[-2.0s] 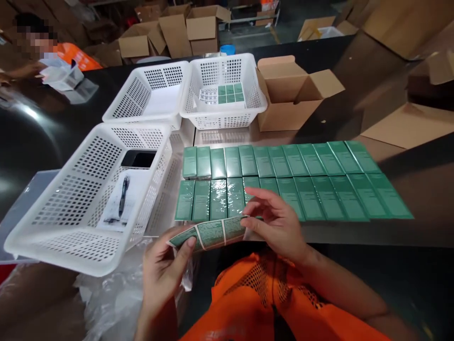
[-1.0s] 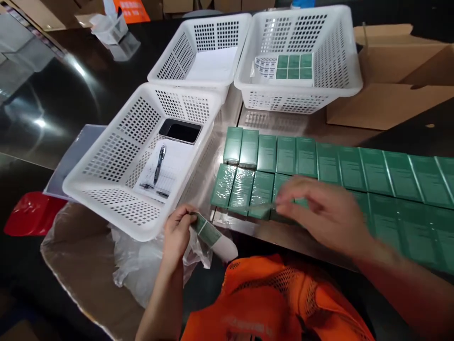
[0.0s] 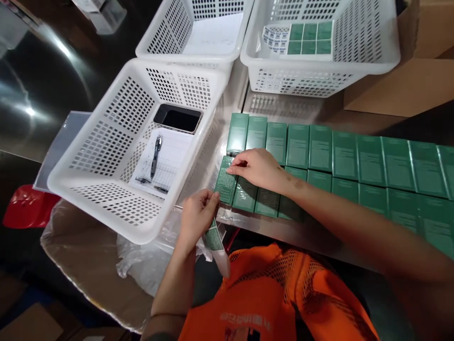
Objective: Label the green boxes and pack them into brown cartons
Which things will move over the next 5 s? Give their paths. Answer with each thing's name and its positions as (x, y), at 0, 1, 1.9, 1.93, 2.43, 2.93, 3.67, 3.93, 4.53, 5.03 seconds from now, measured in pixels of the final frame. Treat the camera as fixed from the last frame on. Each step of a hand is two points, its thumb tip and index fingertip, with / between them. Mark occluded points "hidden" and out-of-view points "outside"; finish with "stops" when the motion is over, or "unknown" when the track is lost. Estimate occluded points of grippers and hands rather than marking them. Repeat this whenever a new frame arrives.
sheet of green labels: (216, 246) (221, 242) (256, 228) (258, 230) (250, 234) (233, 227) (232, 257) (233, 255) (238, 255) (250, 240)
green label sticker: hidden hidden (259, 228) (261, 230) (263, 234) (256, 212) (248, 190) (247, 189) (247, 188) (250, 186)
green label sticker: hidden hidden (231, 222) (232, 224) (234, 232) (213, 225) (229, 232) (230, 231) (232, 229) (234, 226)
left hand: (218, 192)/(216, 207) (218, 192)/(211, 207) (244, 226)/(233, 210) (245, 227)/(234, 214) (238, 231)/(232, 226) (214, 206)/(210, 205) (237, 202)/(232, 213) (237, 200)/(231, 213) (235, 200)/(229, 214) (210, 193)/(219, 211)
right hand: (226, 169)/(232, 172) (227, 173)/(237, 155) (283, 217)/(282, 212) (282, 219)/(281, 212) (268, 226)/(257, 212) unknown

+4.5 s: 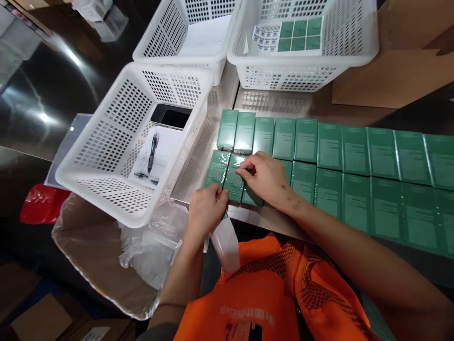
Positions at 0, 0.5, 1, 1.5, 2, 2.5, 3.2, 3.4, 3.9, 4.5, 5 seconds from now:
sheet of green labels: (225, 241) (231, 222) (250, 212) (246, 219) (235, 211) (220, 237) (247, 245) (248, 242) (244, 243) (291, 243) (400, 269)
green label sticker: (217, 213) (217, 208) (239, 207) (236, 205) (227, 218) (268, 194) (254, 185) (253, 184) (255, 184) stops
left hand: (225, 191)/(218, 204) (194, 179)/(205, 198) (244, 213)/(242, 208) (235, 209)/(238, 198) (224, 196)/(223, 197) (210, 199)/(208, 210) (246, 197)/(240, 209) (246, 196)/(240, 209) (236, 197)/(227, 216) (248, 219)/(233, 188) (364, 270)/(340, 219)
right hand: (239, 169)/(243, 167) (233, 231)/(243, 211) (259, 209)/(259, 198) (257, 206)/(247, 202) (242, 225)/(238, 232) (285, 179)/(287, 180) (258, 170)/(261, 174) (258, 170)/(261, 174) (262, 176)/(267, 159) (314, 239)/(316, 202) outside

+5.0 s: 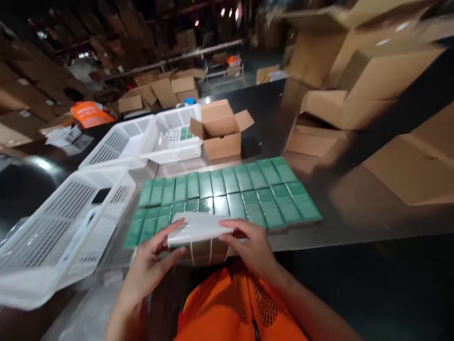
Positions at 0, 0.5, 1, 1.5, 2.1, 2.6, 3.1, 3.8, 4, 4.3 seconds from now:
sheet of green labels: (201, 238) (169, 254) (155, 256) (147, 259) (152, 284) (163, 281) (164, 279) (157, 292) (160, 266) (165, 244)
green label sticker: hidden hidden (166, 246) (140, 277) (168, 223) (175, 218) stops
left hand: (184, 247)/(181, 223) (150, 243)/(150, 246) (136, 243)/(138, 253) (120, 242)/(125, 251) (165, 230)/(166, 240) (173, 228)/(167, 242) (174, 228)/(168, 242) (171, 233)/(159, 251) (144, 229)/(141, 250) (142, 221)/(150, 237)
right hand: (221, 234)/(219, 224) (185, 236)/(186, 229) (172, 236)/(177, 231) (159, 279)/(146, 290) (168, 212)/(172, 213) (175, 210)/(179, 212) (177, 210)/(181, 212) (179, 211)/(180, 193) (166, 230)/(168, 209) (173, 239)/(175, 229)

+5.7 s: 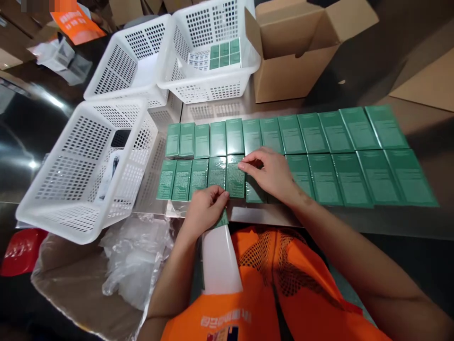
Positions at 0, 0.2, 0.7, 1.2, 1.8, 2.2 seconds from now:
sheet of green labels: (219, 254) (223, 251) (225, 251) (223, 230) (224, 209) (220, 243)
green label sticker: hidden hidden hidden (211, 203) (208, 235) (273, 218)
left hand: (227, 192)/(224, 203) (227, 192)/(223, 203) (227, 192)/(224, 202) (196, 176)/(202, 182) (203, 191)/(197, 181) (199, 189)/(198, 183)
right hand: (239, 165)/(241, 166) (238, 165)/(239, 167) (238, 166)/(239, 169) (228, 201)/(234, 180) (221, 250)/(226, 256) (292, 197)/(295, 200)

